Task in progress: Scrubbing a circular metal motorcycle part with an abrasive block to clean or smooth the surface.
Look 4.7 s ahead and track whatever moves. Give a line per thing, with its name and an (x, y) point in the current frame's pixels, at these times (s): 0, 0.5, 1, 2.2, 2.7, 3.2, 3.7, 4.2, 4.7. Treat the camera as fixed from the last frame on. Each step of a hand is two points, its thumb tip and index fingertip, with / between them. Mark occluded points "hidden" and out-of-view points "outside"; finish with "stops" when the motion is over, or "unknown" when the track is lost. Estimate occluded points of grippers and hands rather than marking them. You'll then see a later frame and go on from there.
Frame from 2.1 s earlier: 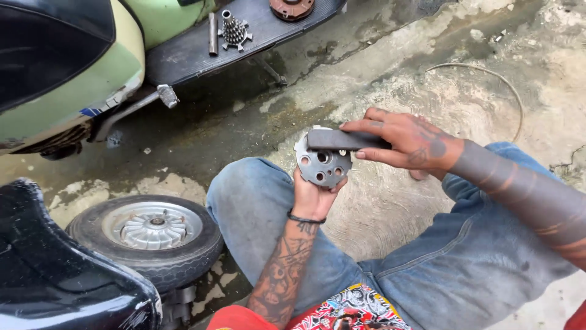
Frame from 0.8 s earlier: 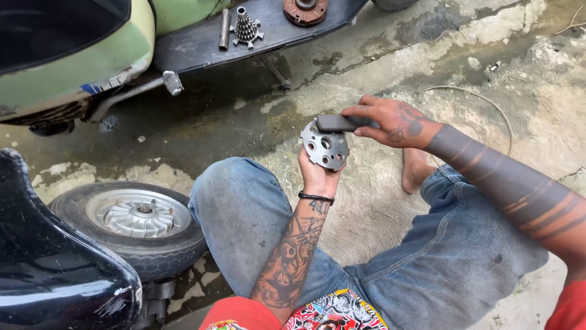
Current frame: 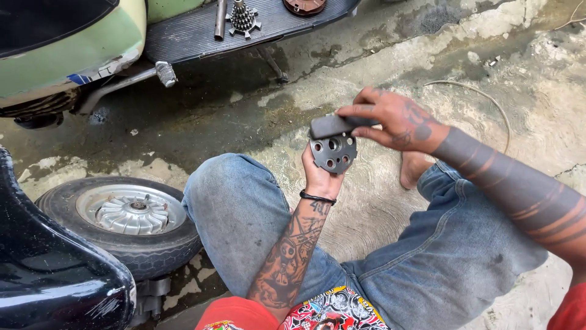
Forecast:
round perforated metal clutch plate: (332, 148) (334, 150) (330, 148) (325, 145) (321, 144) (317, 142) (320, 146) (321, 147) (318, 142)
long dark gray abrasive block: (353, 122) (353, 122) (353, 128) (358, 110) (345, 136) (337, 143) (347, 124) (341, 133) (331, 150)
left hand: (314, 135)/(326, 134) (316, 137)/(329, 134) (310, 137)/(325, 137) (303, 139)/(320, 135) (302, 139)/(319, 135) (300, 139)/(317, 140) (297, 137)/(316, 139) (299, 137)/(318, 140) (296, 141)/(316, 138)
right hand: (354, 133)/(337, 113) (353, 132)/(337, 114) (352, 138)/(332, 123) (361, 121)/(343, 101) (348, 146)/(329, 129) (338, 153)/(317, 136) (351, 133)/(335, 113) (344, 144)/(326, 126) (335, 158)/(316, 143)

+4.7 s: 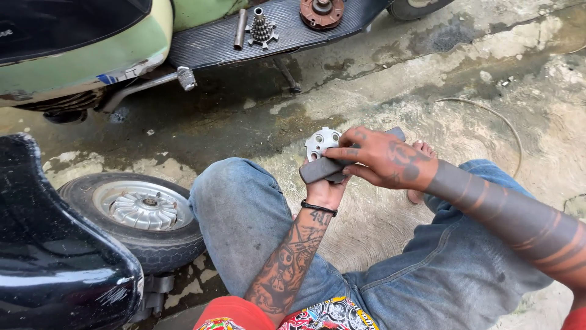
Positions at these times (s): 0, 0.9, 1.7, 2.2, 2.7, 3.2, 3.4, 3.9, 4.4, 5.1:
round perforated metal clutch plate: (327, 153) (329, 158) (330, 158) (332, 157) (330, 157) (338, 164) (340, 164) (339, 163) (346, 159) (350, 146)
long dark gray abrasive block: (341, 161) (342, 150) (345, 151) (358, 137) (347, 160) (350, 161) (356, 153) (350, 167) (363, 147) (364, 149)
left hand: (305, 151)/(326, 149) (308, 146)/(325, 151) (311, 148)/(327, 150) (311, 146)/(327, 151) (311, 152)/(328, 154) (313, 166)/(336, 155) (319, 161)/(337, 151) (325, 158)/(341, 149) (331, 153)/(344, 145) (330, 146)/(342, 144)
right hand: (344, 170)/(326, 154) (344, 160)/(328, 144) (347, 160)/(331, 146) (364, 147)/(348, 128) (354, 171)/(336, 153) (361, 168)/(338, 154) (365, 159)/(346, 145) (363, 178)/(339, 161) (372, 161)/(351, 141) (375, 161)/(355, 141)

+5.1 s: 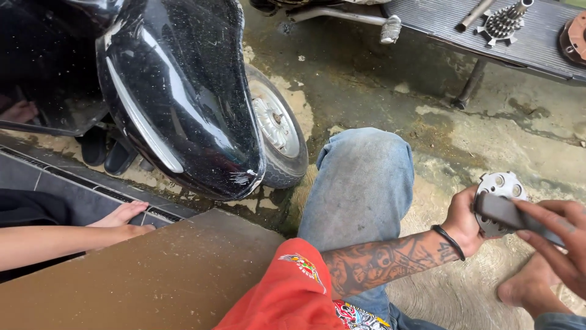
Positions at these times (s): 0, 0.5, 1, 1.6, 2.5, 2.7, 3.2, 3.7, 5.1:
round perforated metal clutch plate: (501, 204) (502, 204) (509, 209) (468, 209) (471, 207) (481, 218) (473, 206) (473, 203) (475, 208)
long dark gray abrasive block: (526, 218) (540, 211) (527, 226) (523, 216) (511, 218) (540, 210) (508, 226) (508, 216) (511, 215)
left hand: (476, 188)/(493, 196) (486, 193)/(497, 194) (486, 196)/(499, 201) (451, 190)/(465, 196) (452, 185)/(474, 194) (455, 188)/(478, 196) (452, 189)/(475, 194) (452, 189)/(476, 190) (464, 190)/(476, 198)
right hand: (528, 238)/(521, 204) (543, 228)/(541, 196) (529, 242)/(524, 209) (521, 228)/(521, 201) (507, 230)/(504, 201) (539, 226)/(536, 196) (509, 242)/(499, 213) (509, 233)/(499, 201) (504, 227)/(503, 195)

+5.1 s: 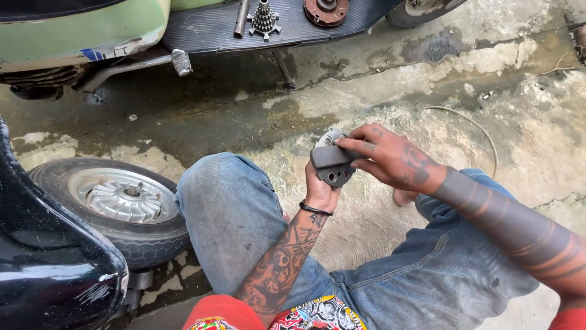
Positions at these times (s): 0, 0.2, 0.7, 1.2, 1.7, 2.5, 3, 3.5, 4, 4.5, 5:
long dark gray abrasive block: (352, 153) (362, 126) (350, 153) (360, 137) (353, 151) (359, 146) (366, 139) (362, 158) (367, 148) (370, 159) (365, 152)
right hand: (353, 165)/(338, 141) (363, 139)/(352, 115) (353, 164)/(339, 138) (361, 148)/(353, 122) (354, 163)/(343, 138) (362, 158)/(350, 135) (370, 149)/(358, 126) (369, 167)/(352, 147) (371, 159)/(358, 136) (378, 168)/(359, 147) (372, 162)/(355, 141)

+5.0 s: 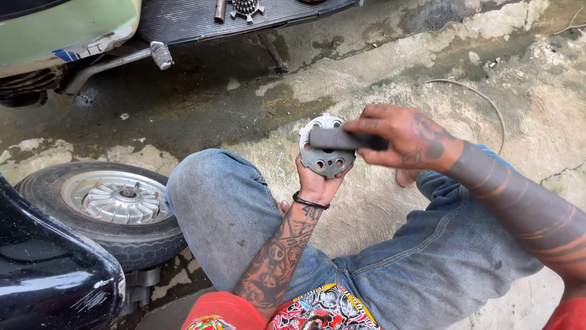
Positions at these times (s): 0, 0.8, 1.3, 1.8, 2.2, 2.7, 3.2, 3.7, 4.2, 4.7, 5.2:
long dark gray abrasive block: (354, 139) (350, 132) (345, 148) (349, 137) (344, 137) (338, 157) (344, 137) (345, 140) (339, 157) (348, 136) (344, 152)
right hand: (362, 150)/(343, 129) (356, 146)/(341, 120) (349, 158)/(334, 135) (355, 150)/(340, 122) (351, 149)/(334, 124) (343, 170)/(325, 143) (348, 152)/(335, 123) (349, 152)/(333, 129) (343, 170)/(326, 146) (347, 150)/(333, 120) (345, 162)/(332, 140)

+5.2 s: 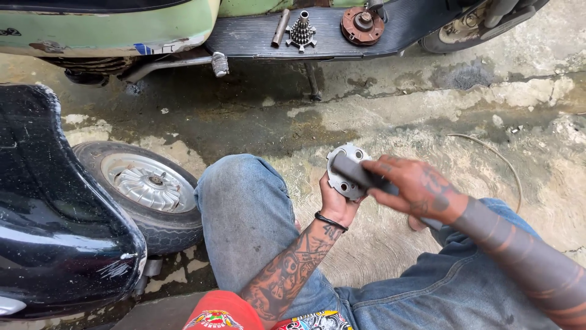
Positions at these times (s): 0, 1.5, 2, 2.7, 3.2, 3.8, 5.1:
long dark gray abrasive block: (373, 181) (379, 170) (366, 191) (372, 178) (369, 189) (383, 174) (369, 190)
left hand: (334, 162)/(348, 168) (329, 161)/(344, 170) (327, 161)/(343, 169) (325, 162)/(341, 168) stops
right hand: (373, 190)/(362, 167) (381, 181)/(367, 157) (368, 203)/(353, 178) (371, 189)/(361, 164) (367, 199)/(355, 174) (376, 181)/(368, 154) (365, 199)/(358, 173)

